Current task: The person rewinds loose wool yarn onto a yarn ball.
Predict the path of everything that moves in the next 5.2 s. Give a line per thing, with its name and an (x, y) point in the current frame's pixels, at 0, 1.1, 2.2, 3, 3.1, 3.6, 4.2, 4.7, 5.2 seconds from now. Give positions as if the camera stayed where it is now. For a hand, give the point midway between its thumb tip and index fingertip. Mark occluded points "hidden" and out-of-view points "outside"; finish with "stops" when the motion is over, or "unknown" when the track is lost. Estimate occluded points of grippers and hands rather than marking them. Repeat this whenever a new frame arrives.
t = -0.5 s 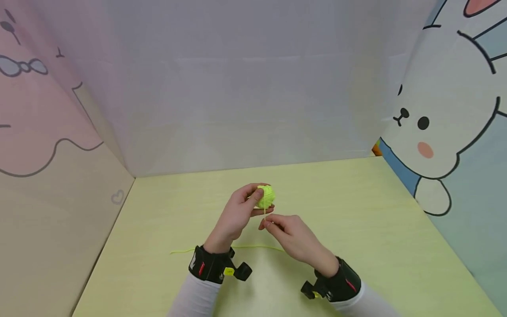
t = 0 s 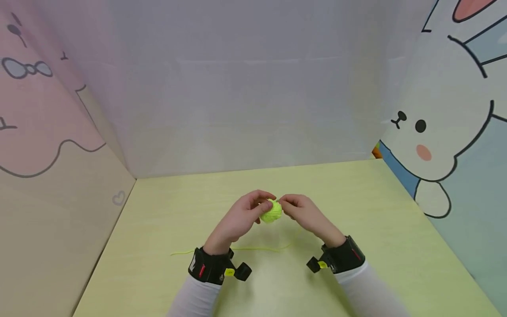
neon yellow yarn ball: (271, 211) (271, 197) (274, 207) (272, 195) (274, 199) (272, 207) (265, 194) (269, 197) (267, 202)
left hand: (272, 201) (270, 194) (274, 200) (269, 191) (271, 195) (271, 201) (261, 187) (266, 192) (265, 194)
right hand: (277, 207) (268, 214) (279, 204) (265, 220) (269, 215) (277, 197) (265, 221) (271, 213) (275, 201)

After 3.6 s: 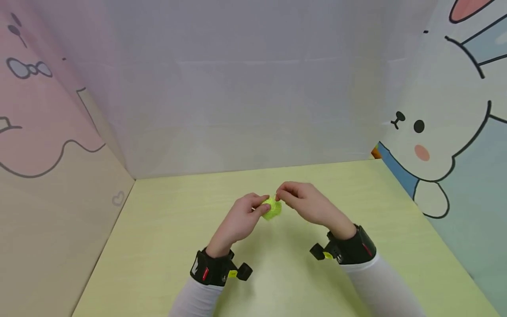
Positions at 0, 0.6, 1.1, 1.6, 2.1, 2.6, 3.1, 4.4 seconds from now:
neon yellow yarn ball: (271, 208) (264, 195) (268, 197) (265, 203) (267, 195) (269, 211) (264, 202) (270, 187)
left hand: (270, 201) (259, 188) (264, 193) (263, 195) (264, 188) (267, 203) (262, 195) (267, 185)
right hand: (276, 198) (263, 221) (269, 214) (273, 202) (259, 218) (270, 206) (270, 199) (267, 185)

